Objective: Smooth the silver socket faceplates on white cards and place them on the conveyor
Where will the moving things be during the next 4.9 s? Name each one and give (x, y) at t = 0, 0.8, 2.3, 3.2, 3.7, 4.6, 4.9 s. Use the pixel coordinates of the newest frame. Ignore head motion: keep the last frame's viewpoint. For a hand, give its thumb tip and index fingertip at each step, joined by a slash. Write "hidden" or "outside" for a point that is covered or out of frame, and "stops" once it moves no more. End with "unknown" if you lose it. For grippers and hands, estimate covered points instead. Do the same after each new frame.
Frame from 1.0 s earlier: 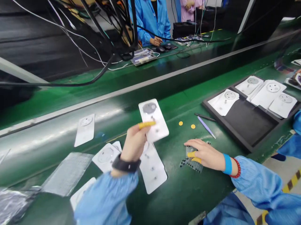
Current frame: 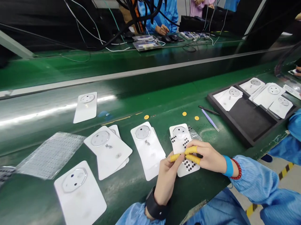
white card with silver faceplate: (184, 149) (188, 158) (190, 169) (184, 164) (185, 163) (183, 163) (183, 166)
clear sheet of black dot stickers: (187, 150) (208, 152) (201, 138) (196, 149) (194, 150) (199, 146) (203, 143)
left hand: (187, 154)/(188, 151) (187, 163)/(177, 144) (195, 176)/(185, 156) (187, 157)/(190, 157) (190, 156)/(192, 156) (185, 154)/(185, 154) (182, 159)/(174, 148)
right hand: (187, 156)/(184, 155) (205, 143)/(203, 142) (197, 161)/(188, 156) (203, 158)/(196, 151) (193, 161)/(186, 159) (196, 155)/(193, 155) (200, 143)/(200, 144)

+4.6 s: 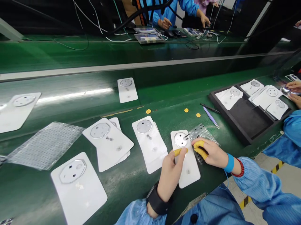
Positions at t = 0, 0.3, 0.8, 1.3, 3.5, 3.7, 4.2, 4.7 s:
white card with silver faceplate: (185, 157) (185, 161) (189, 164) (194, 175) (229, 97) stops
white card with silver faceplate: (127, 90) (127, 90) (127, 90) (127, 90) (127, 90) (127, 90) (150, 90) (168, 89)
left hand: (187, 149)/(186, 149) (184, 154)/(176, 144) (189, 159)/(184, 150) (195, 169)/(193, 167) unknown
right hand: (196, 151)/(193, 151) (202, 139)/(201, 140) (197, 144)/(194, 145) (196, 153)/(188, 151) (239, 91)/(243, 87) (231, 95)/(236, 91) (204, 130)/(203, 130) (201, 148)/(195, 146)

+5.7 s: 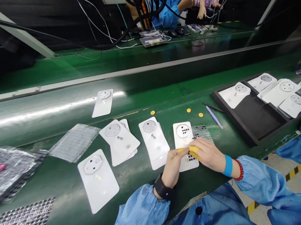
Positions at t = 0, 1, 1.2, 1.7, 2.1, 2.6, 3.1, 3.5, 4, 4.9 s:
white card with silver faceplate: (185, 146) (191, 154) (190, 155) (192, 157) (192, 157) (191, 157) (186, 160) (187, 162) (185, 165) (184, 167)
clear sheet of black dot stickers: (197, 141) (205, 133) stops
left hand: (192, 148)/(195, 150) (192, 163)/(186, 145) (193, 163)/(188, 145) (195, 164)/(187, 147) (194, 164)/(187, 147) (193, 161)/(186, 145) (188, 153)/(185, 146) (189, 157)/(188, 148) (186, 158)/(185, 147) (187, 158)/(187, 150)
right hand: (194, 152)/(191, 154) (194, 142)/(191, 141) (196, 143)/(190, 144) (202, 151)/(194, 150) (197, 161)/(198, 156) (197, 161)/(190, 150) (198, 158)/(187, 145) (197, 161)/(188, 151) (198, 161)/(187, 152) (201, 161)/(188, 153)

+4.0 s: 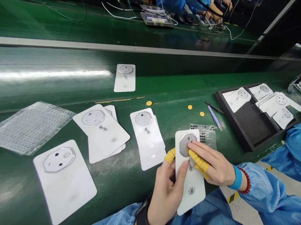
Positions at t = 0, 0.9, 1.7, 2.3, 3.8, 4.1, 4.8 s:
white card with silver faceplate: (190, 171) (191, 173) (191, 174) (188, 171) (181, 146) (173, 156) (185, 168)
clear sheet of black dot stickers: (206, 136) (206, 136) (206, 136) (206, 136) (185, 138) (197, 135) (199, 129)
left hand: (188, 160)/(186, 148) (190, 162)/(188, 151) (190, 164)/(189, 156) (189, 156)/(184, 150) (190, 149)/(191, 146) (176, 144)/(179, 142) (186, 160)/(182, 150)
right hand: (200, 165)/(190, 154) (207, 166)/(192, 156) (199, 160)/(190, 156) (195, 163)/(184, 152) unknown

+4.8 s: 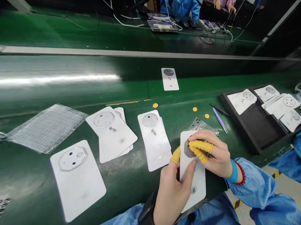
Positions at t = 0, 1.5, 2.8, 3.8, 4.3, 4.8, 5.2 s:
white card with silver faceplate: (193, 169) (196, 177) (234, 101) (243, 99) stops
white card with silver faceplate: (170, 79) (170, 79) hidden (191, 75) (178, 112) (198, 158) (204, 162)
clear sheet of black dot stickers: (204, 130) (204, 130) (204, 130) (204, 130) (199, 140) (209, 152) (197, 158)
left hand: (192, 162)/(188, 152) (198, 168)/(196, 166) unknown
right hand: (194, 148)/(189, 148) (198, 166)/(188, 156) (241, 102)/(246, 99) (243, 108)/(241, 105) (197, 149)/(194, 146) (221, 153)/(217, 146) (214, 163)/(203, 157)

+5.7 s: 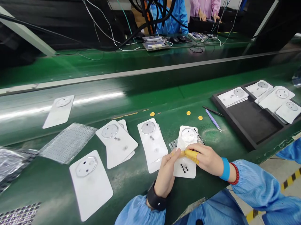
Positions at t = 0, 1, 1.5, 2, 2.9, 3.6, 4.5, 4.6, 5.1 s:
white card with silver faceplate: (186, 152) (186, 151) (179, 151) (178, 152) (187, 160) (189, 162) (188, 169) (185, 168) (185, 171)
clear sheet of black dot stickers: (187, 153) (185, 153) (204, 145) (204, 143) (198, 136) stops
left hand: (183, 148)/(186, 152) (183, 149)/(189, 152) (176, 152)/(164, 136) (179, 156)/(169, 143) (189, 166)/(185, 152) (190, 168)/(185, 153) (188, 166)/(182, 150) (184, 160)/(181, 150) (181, 161)/(181, 152)
right hand: (191, 156)/(184, 154) (188, 156)/(185, 155) (203, 148)/(202, 148) (203, 151)/(198, 150) (191, 148)/(183, 146) (192, 146)/(183, 145) (193, 160)/(183, 151) (191, 160)/(182, 152) (190, 163)/(182, 155)

